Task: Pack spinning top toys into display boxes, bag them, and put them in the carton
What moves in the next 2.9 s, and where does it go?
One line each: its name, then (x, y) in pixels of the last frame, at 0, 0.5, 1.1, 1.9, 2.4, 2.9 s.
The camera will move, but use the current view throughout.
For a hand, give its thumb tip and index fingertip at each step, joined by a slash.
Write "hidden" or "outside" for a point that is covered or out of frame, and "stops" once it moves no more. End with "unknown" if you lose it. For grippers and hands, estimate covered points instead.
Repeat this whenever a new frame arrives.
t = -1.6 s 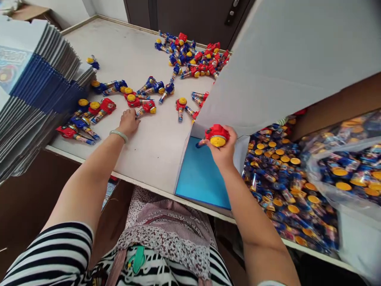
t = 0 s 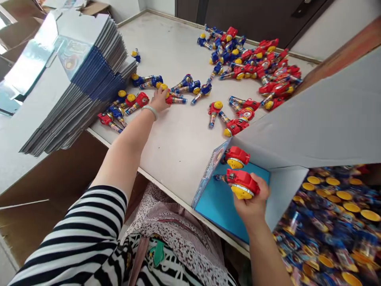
red spinning top toy with yellow cap: (240, 184) (241, 181) (244, 183) (233, 179) stops
red spinning top toy with yellow cap: (170, 98) (168, 129) (170, 158) (218, 231) (244, 213) (240, 213)
left hand: (175, 104)/(168, 94) (168, 133)/(168, 120) (166, 161)/(171, 141) (209, 218)/(235, 225) (125, 128)/(119, 118) (127, 130)/(123, 125)
right hand: (231, 187)/(251, 175) (230, 182)/(253, 170) (231, 185)/(253, 171) (214, 218)/(247, 190) (223, 202)/(260, 208) (221, 198)/(260, 203)

